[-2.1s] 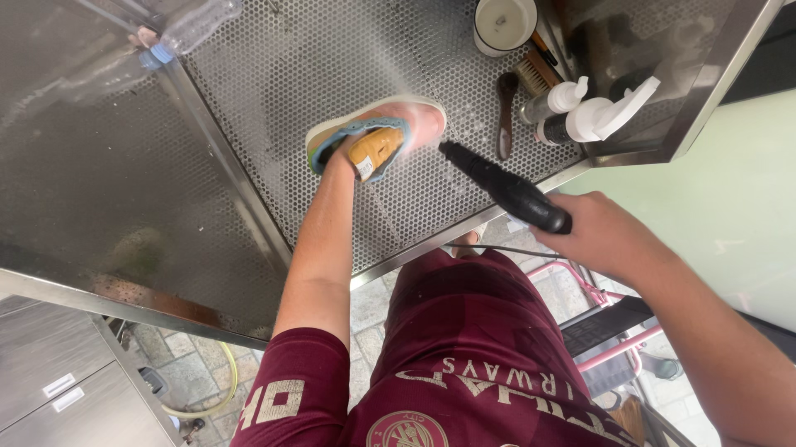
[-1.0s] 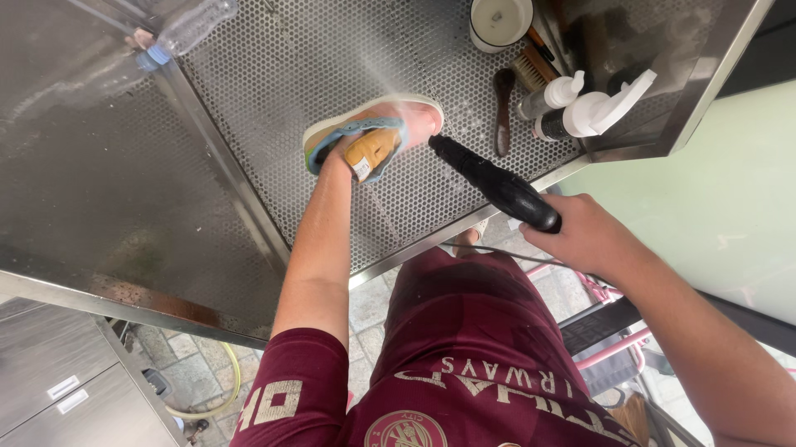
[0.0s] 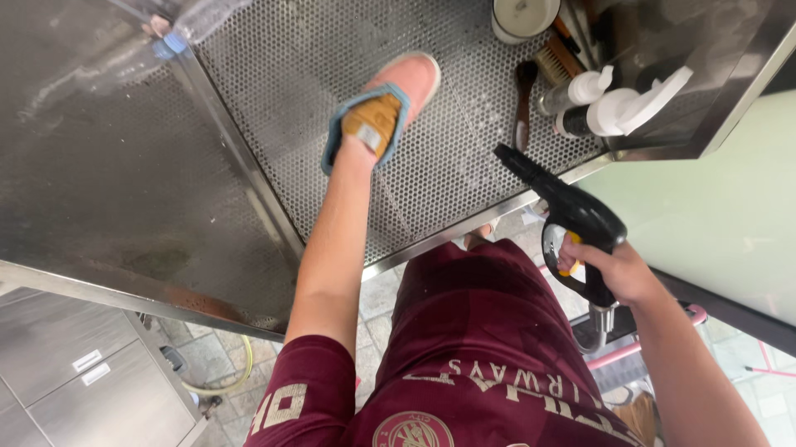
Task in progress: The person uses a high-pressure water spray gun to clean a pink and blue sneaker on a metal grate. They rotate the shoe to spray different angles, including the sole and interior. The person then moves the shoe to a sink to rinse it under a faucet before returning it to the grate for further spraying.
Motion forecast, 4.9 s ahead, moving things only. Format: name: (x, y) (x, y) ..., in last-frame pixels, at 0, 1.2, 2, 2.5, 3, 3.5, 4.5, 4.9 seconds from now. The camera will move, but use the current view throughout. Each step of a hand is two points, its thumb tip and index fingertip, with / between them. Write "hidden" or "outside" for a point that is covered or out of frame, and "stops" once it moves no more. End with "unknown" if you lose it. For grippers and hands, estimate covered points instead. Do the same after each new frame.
pink and blue sneaker: (383, 109) (358, 95) (355, 87) (354, 90) (353, 91) (354, 93) (335, 102) (342, 97)
black spray gun with yellow trigger: (575, 214) (544, 205) (520, 189) (498, 182) (484, 179) (487, 176) (551, 199) (555, 193)
left hand: (389, 94)/(406, 86) (381, 118)/(375, 108) (354, 103)/(372, 96) (320, 101)/(368, 92) (316, 105)/(364, 89) (315, 105)/(361, 90) (355, 103)/(345, 110) (346, 96)/(344, 105)
right hand: (567, 248)/(566, 247) (543, 246)/(550, 246) (525, 233)/(541, 239) (503, 227)/(520, 232) (492, 223)/(507, 226) (493, 219)/(511, 222) (556, 228)/(547, 237) (558, 223)/(562, 239)

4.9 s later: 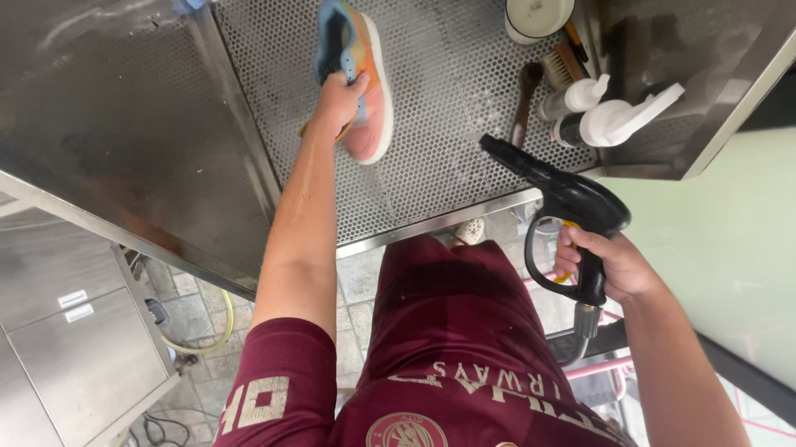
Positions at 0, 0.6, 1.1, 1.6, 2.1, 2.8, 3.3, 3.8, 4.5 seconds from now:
pink and blue sneaker: (359, 77) (359, 78) (362, 82) (367, 81) (370, 79) (372, 81) (372, 81) (377, 90) (373, 97)
black spray gun with yellow trigger: (572, 199) (568, 172) (544, 177) (518, 194) (534, 198) (519, 200) (518, 197) (539, 197) (539, 185)
left hand: (364, 76)/(360, 85) (357, 71)/(363, 70) (363, 77)/(369, 77) (370, 77)/(373, 89) (390, 88)/(375, 85) (388, 85)/(379, 91) (388, 86)/(376, 91) (392, 107)/(389, 74) (362, 82)/(378, 79)
right hand: (572, 230)/(573, 246) (568, 205)/(572, 221) (536, 206)/(547, 223) (512, 229)/(521, 233) (524, 228)/(528, 240) (509, 231)/(525, 245) (509, 229)/(519, 238) (539, 229)/(531, 234) (535, 213)/(544, 233)

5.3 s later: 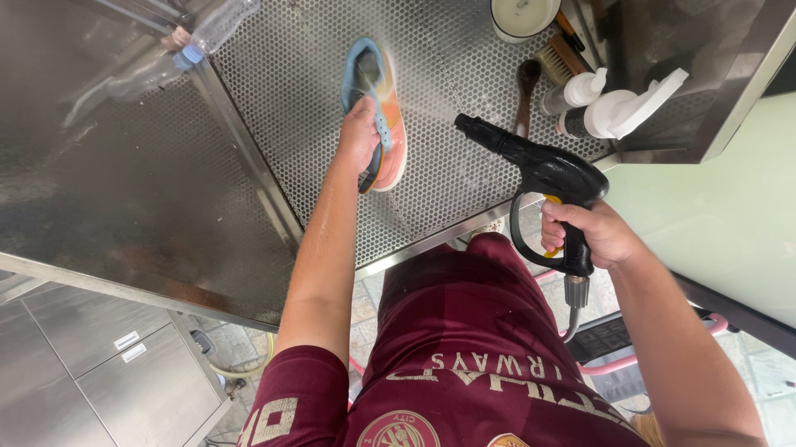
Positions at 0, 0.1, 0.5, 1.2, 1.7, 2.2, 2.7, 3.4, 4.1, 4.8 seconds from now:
pink and blue sneaker: (378, 112) (378, 112) (379, 113) (392, 125) (385, 140) (389, 142) (390, 144) (391, 147) (389, 150) (402, 150)
black spray gun with yellow trigger: (553, 171) (556, 170) (555, 171) (559, 194) (570, 191) (568, 178) (568, 179) (520, 209) (555, 195) (543, 215)
left hand: (368, 100)/(380, 96) (370, 100)/(382, 97) (371, 98)/(386, 97) (399, 114)/(394, 101) (385, 108)/(391, 96) (389, 113)/(397, 105) (391, 115)/(402, 107) (392, 117)/(403, 108) (402, 129)/(410, 121) (425, 182)/(440, 163)
right hand: (548, 204)/(559, 224) (550, 203)/(559, 222) (548, 205)/(558, 224) (560, 226)/(551, 233) (567, 223)/(570, 239) (560, 211)/(569, 230) (560, 210)/(565, 228) (520, 239)/(524, 246) (551, 225)/(545, 234) (539, 250)/(539, 254)

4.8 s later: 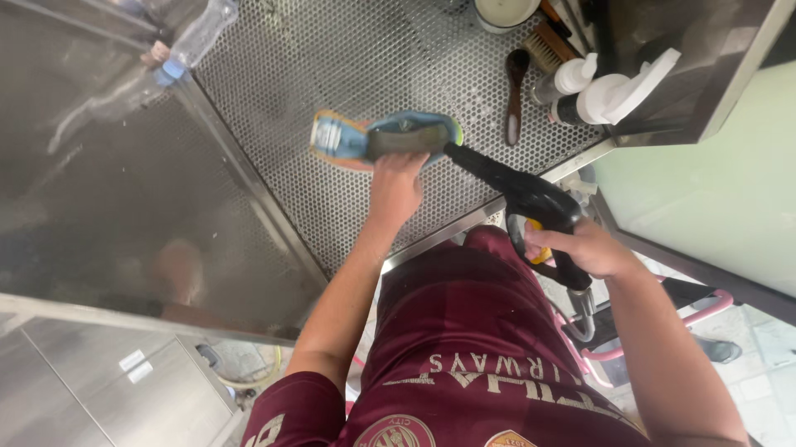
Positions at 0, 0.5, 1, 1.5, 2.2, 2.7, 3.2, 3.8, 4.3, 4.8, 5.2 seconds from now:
pink and blue sneaker: (388, 139) (386, 122) (387, 102) (386, 100) (385, 106) (384, 108) (378, 109) (374, 117) (374, 122) stops
black spray gun with yellow trigger: (535, 200) (500, 168) (467, 166) (488, 169) (489, 169) (500, 167) (473, 174) (465, 148) (453, 147) (458, 145) (461, 142)
left hand: (415, 171)/(428, 150) (354, 141)/(329, 80) (345, 56)/(331, 38) (352, 40)/(360, 36) (318, 52)/(364, 48) (317, 55)/(362, 54) (374, 103)/(361, 86) (381, 139)/(366, 117) (405, 158)/(378, 144) (401, 161)/(399, 104) (402, 159)/(404, 106)
right hand: (531, 236)/(532, 240) (498, 202)/(501, 205) (463, 200)/(470, 204) (483, 216)/(492, 217) (484, 211)/(492, 214) (495, 214)/(496, 208) (470, 208)/(479, 214) (462, 179)/(468, 185) (452, 175)/(460, 180) (467, 180)/(471, 180) (470, 176)/(475, 176)

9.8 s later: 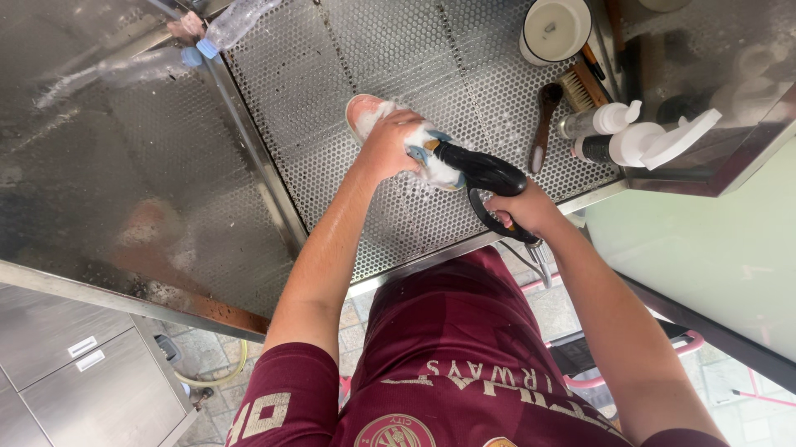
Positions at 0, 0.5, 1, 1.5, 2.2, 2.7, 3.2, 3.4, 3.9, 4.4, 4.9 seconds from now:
pink and blue sneaker: (404, 142) (402, 138) (409, 147) (400, 143) (392, 160) (392, 160) (373, 243) (360, 283) (288, 340) (192, 320) (183, 205)
black spray gun with yellow trigger: (490, 174) (487, 186) (551, 257) (547, 263) (534, 262) (531, 261) (422, 189) (414, 164) (323, 256) stops
left hand: (418, 174)/(432, 131) (419, 172)/(432, 126) (402, 178)/(419, 121) (382, 125)/(398, 132) (371, 146)/(420, 151) (401, 174)/(359, 161) (387, 257)/(357, 244) (369, 297)/(349, 287) (304, 348)/(275, 349) (202, 329)/(182, 325) (176, 206)/(175, 196)
right hand: (488, 206)/(493, 206) (487, 211)/(486, 202) (552, 275)/(556, 266) (533, 280)/(538, 273) (516, 273)/(522, 270) (515, 271)/(527, 264) (481, 149)/(497, 150) (486, 115)/(538, 89) (501, 202)/(516, 183) (280, 356)/(267, 317) (293, 323)/(295, 278)

